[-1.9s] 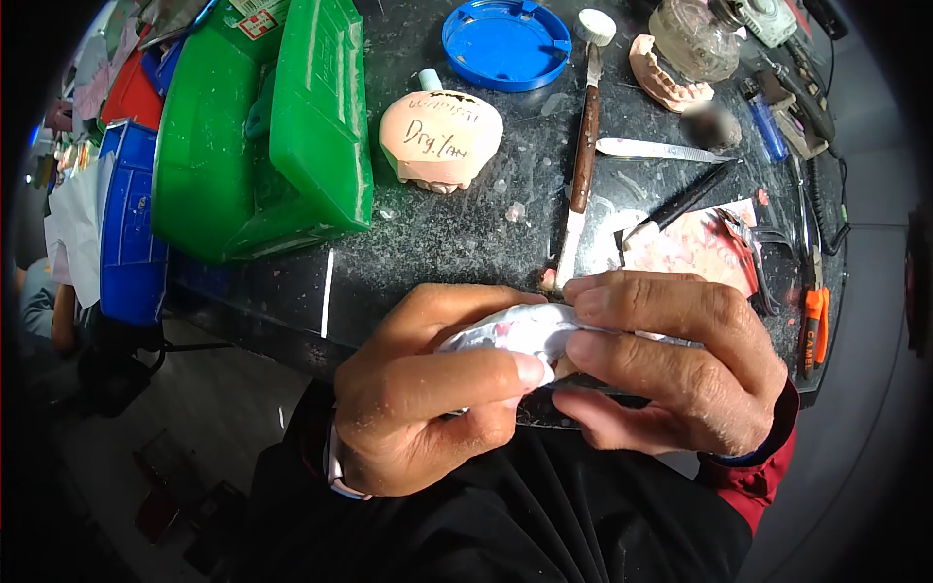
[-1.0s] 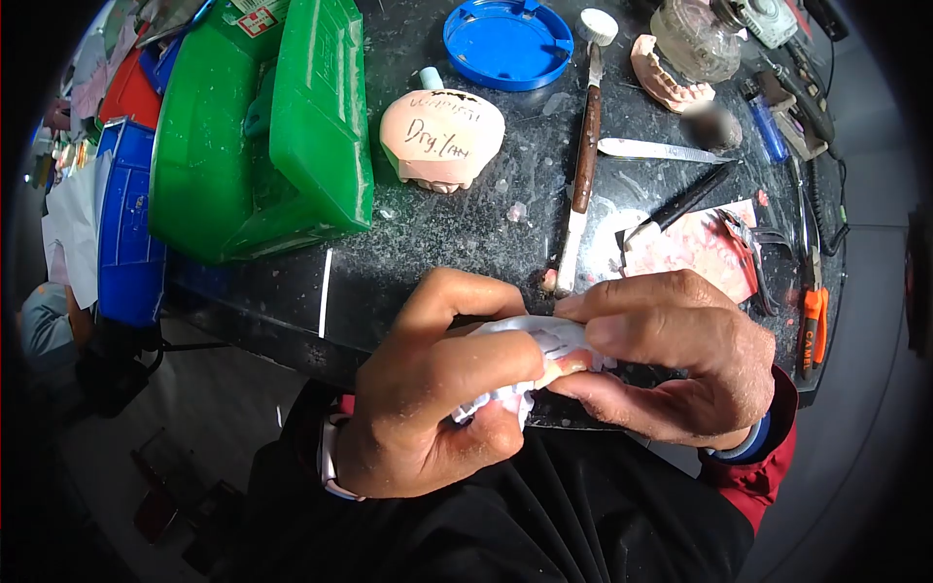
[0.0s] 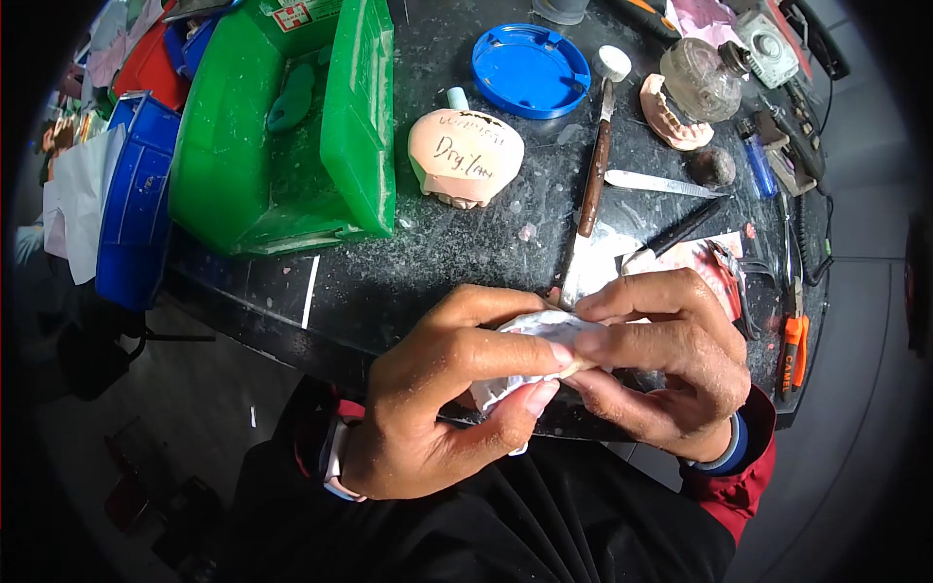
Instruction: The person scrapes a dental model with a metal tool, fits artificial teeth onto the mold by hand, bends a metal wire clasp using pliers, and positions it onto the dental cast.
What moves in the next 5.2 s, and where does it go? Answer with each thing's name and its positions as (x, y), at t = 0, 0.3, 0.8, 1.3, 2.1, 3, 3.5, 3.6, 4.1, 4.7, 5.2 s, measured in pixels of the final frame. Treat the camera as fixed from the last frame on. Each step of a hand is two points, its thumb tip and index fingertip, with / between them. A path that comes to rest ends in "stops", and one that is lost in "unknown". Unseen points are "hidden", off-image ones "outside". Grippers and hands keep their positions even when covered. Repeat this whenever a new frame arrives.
white dental cast with pink wax and artificial teeth: (545, 350) (537, 361) (546, 364) (546, 380) (543, 398) (547, 387) (546, 391) (547, 384) (554, 388) (547, 388) (543, 378)
left hand: (545, 391)/(556, 353) (547, 398)/(543, 357) (552, 411)/(535, 374) (557, 434)/(538, 400) (533, 425)/(524, 422) (537, 443)/(515, 418) (544, 450)/(541, 405) (545, 453)/(548, 403) (548, 436)/(534, 400) (535, 429)/(528, 394) (547, 432)/(533, 387)
right hand: (577, 373)/(587, 334) (568, 391)/(571, 347) (556, 401)/(565, 362) (564, 407)/(574, 383) (555, 425)/(578, 404) (559, 401)/(558, 409) (550, 430)/(581, 401) (548, 432)/(578, 404) (553, 431)/(584, 398) (558, 434)/(571, 381) (557, 419)/(568, 391)

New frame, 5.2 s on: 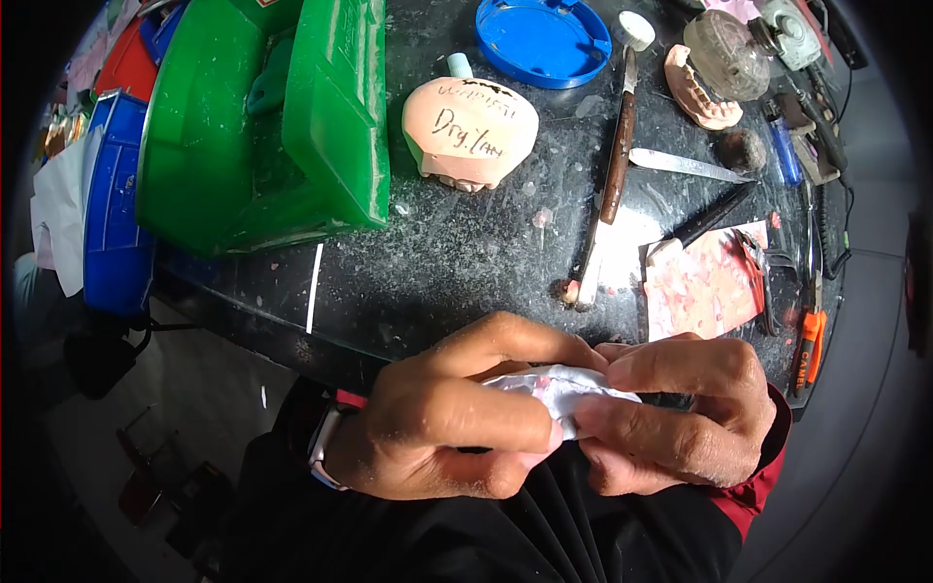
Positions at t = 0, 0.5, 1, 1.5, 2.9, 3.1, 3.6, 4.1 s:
white dental cast with pink wax and artificial teeth: (561, 398) (562, 387) (556, 384) (557, 378) (570, 391) stops
left hand: (563, 455)/(552, 418) (550, 446)/(530, 394) (554, 438)/(534, 385) (558, 419)/(556, 369) (568, 450)/(526, 413) (566, 449)/(529, 414) (569, 446)/(534, 414) (567, 445)/(523, 396)
right hand: (574, 439)/(590, 414) (562, 433)/(600, 419) (582, 409)/(601, 408) (590, 418)/(604, 389) (581, 447)/(619, 365) (577, 447)/(617, 368) (574, 453)/(623, 378) (576, 441)/(579, 425)

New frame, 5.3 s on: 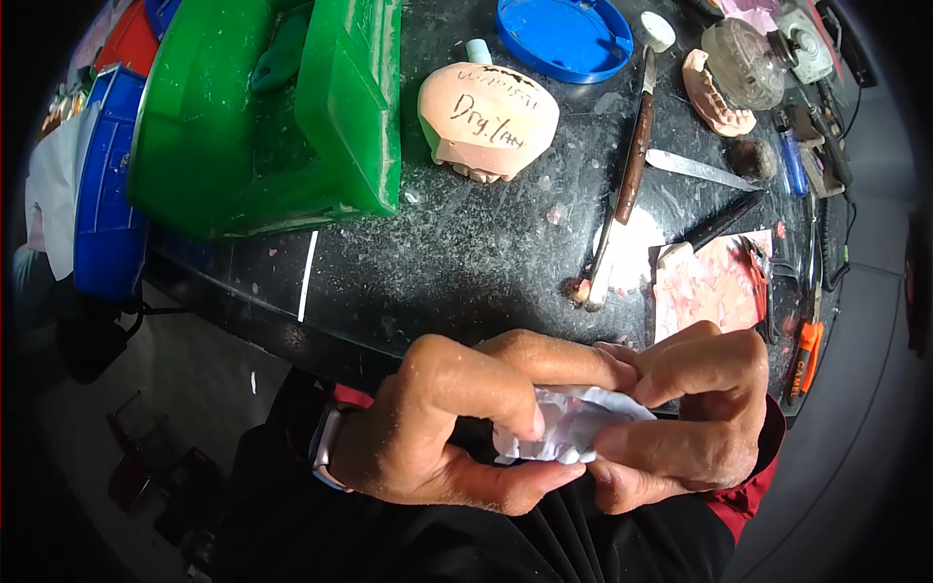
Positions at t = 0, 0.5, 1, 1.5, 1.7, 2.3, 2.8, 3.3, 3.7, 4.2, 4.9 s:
white dental cast with pink wax and artificial teeth: (570, 423) (577, 424) (589, 411) (590, 408) (590, 407) (589, 396) (588, 397) (586, 399) (587, 400) (583, 390) (565, 402)
left hand: (569, 466)/(538, 406) (567, 462)/(541, 405) (580, 456)/(571, 433) (571, 460)/(563, 412) (568, 463)/(553, 410) (577, 462)/(561, 405) (582, 462)/(562, 405) (574, 457)/(562, 399) (568, 462)/(561, 393) (552, 420)/(548, 333) (531, 454)/(545, 354)
right hand: (568, 470)/(603, 449) (564, 470)/(615, 453) (574, 476)/(668, 433) (568, 469)/(663, 420) (570, 468)/(661, 419) (576, 455)/(656, 394) (579, 452)/(653, 392) (580, 444)/(613, 397) (581, 447)/(625, 395) (575, 497)/(666, 417) (580, 504)/(647, 438)

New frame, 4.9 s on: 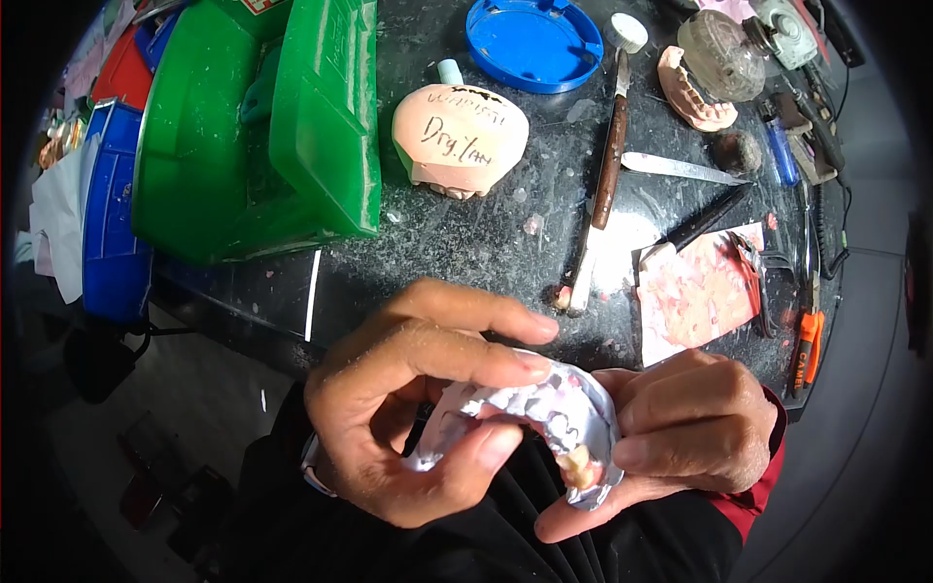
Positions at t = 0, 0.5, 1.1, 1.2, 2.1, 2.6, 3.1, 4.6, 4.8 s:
white dental cast with pink wax and artificial teeth: (536, 411) (541, 391) (561, 456) (560, 454) (610, 408) (588, 422) (570, 397) (566, 386) (566, 386)
left hand: (507, 460)/(513, 367) (524, 483)/(490, 260) (541, 341)/(590, 341) (548, 358)/(592, 331) (603, 537)/(616, 305) (573, 540)/(607, 396) (561, 507)/(570, 387) (572, 475)/(581, 381) (569, 467)/(589, 397)
right hand: (558, 509)/(617, 445) (576, 496)/(641, 435) (566, 500)/(641, 430) (566, 506)/(633, 430) (597, 460)/(678, 401) (654, 497)/(660, 401) (586, 474)/(635, 422) (598, 459)/(625, 399) (598, 461)/(624, 403)

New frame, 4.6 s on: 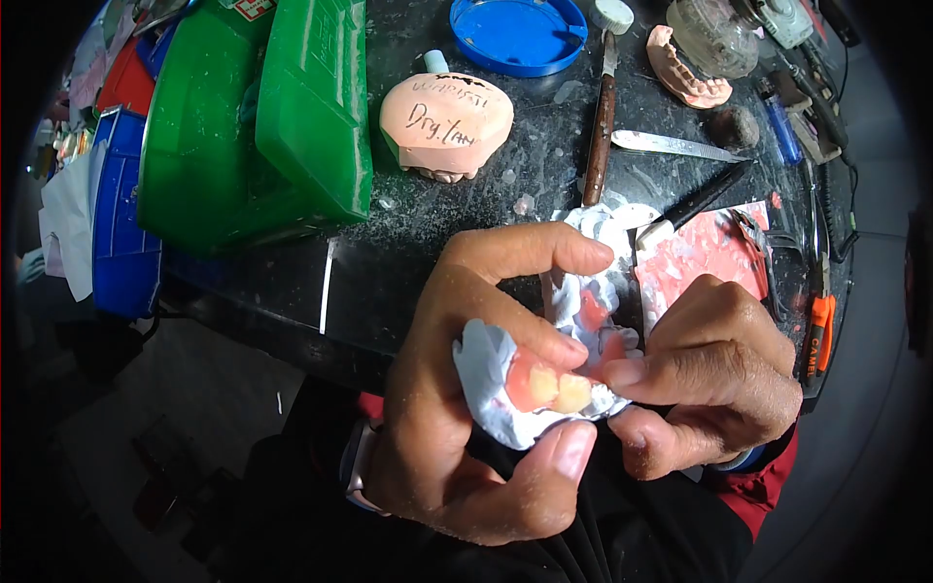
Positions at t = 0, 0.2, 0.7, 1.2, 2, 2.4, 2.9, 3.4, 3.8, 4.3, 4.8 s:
white dental cast with pink wax and artificial teeth: (551, 357) (550, 357) (548, 336) (548, 332) (556, 351) (561, 347) (567, 353) (563, 358) (565, 359) (562, 358) (569, 360)
left hand: (559, 455)/(563, 349) (557, 445)/(571, 365) (541, 430)/(563, 341) (547, 420)/(565, 357) (543, 438)/(564, 361) (559, 430)/(587, 356) (580, 451)/(589, 378) (572, 454)/(580, 381) (587, 448)/(586, 373) (577, 448)/(564, 380) (587, 460)/(587, 370)
right hand: (589, 438)/(615, 372) (589, 441)/(614, 377) (594, 424)/(637, 382) (582, 403)/(627, 374) (601, 419)/(627, 364) (599, 417)/(639, 366) (599, 423)/(643, 375) (593, 434)/(641, 381) (590, 440)/(642, 382) (602, 431)/(632, 396) (585, 454)/(641, 401)

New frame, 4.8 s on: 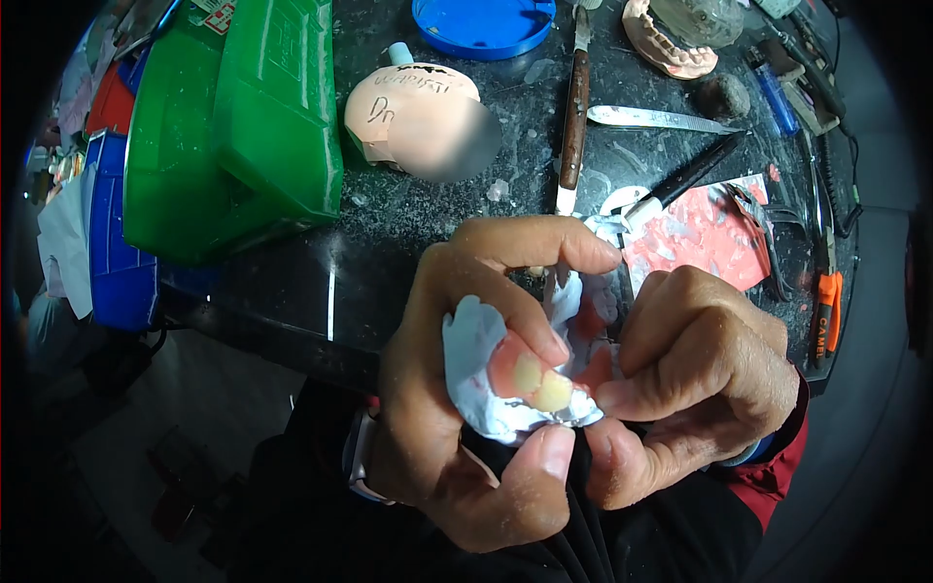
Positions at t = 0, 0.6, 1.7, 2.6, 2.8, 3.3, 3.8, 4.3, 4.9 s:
white dental cast with pink wax and artificial teeth: (536, 353) (534, 359) (552, 378) (534, 379) (519, 396) (524, 438) (522, 442) (512, 448) (516, 441)
left hand: (561, 460)/(549, 363) (558, 465)/(542, 291) (506, 471)/(549, 248) (501, 513)/(486, 225) (492, 524)/(537, 277) (477, 518)/(555, 322) (479, 512)/(567, 345) (449, 524)/(567, 366) (461, 501)/(565, 364)
right hand: (559, 454)/(620, 396) (544, 470)/(601, 425) (554, 445)/(575, 458) (549, 446)/(540, 438) (575, 495)/(599, 438) (549, 474)/(557, 378) (540, 482)/(545, 363) (540, 490)/(559, 417) (545, 449)/(528, 449)

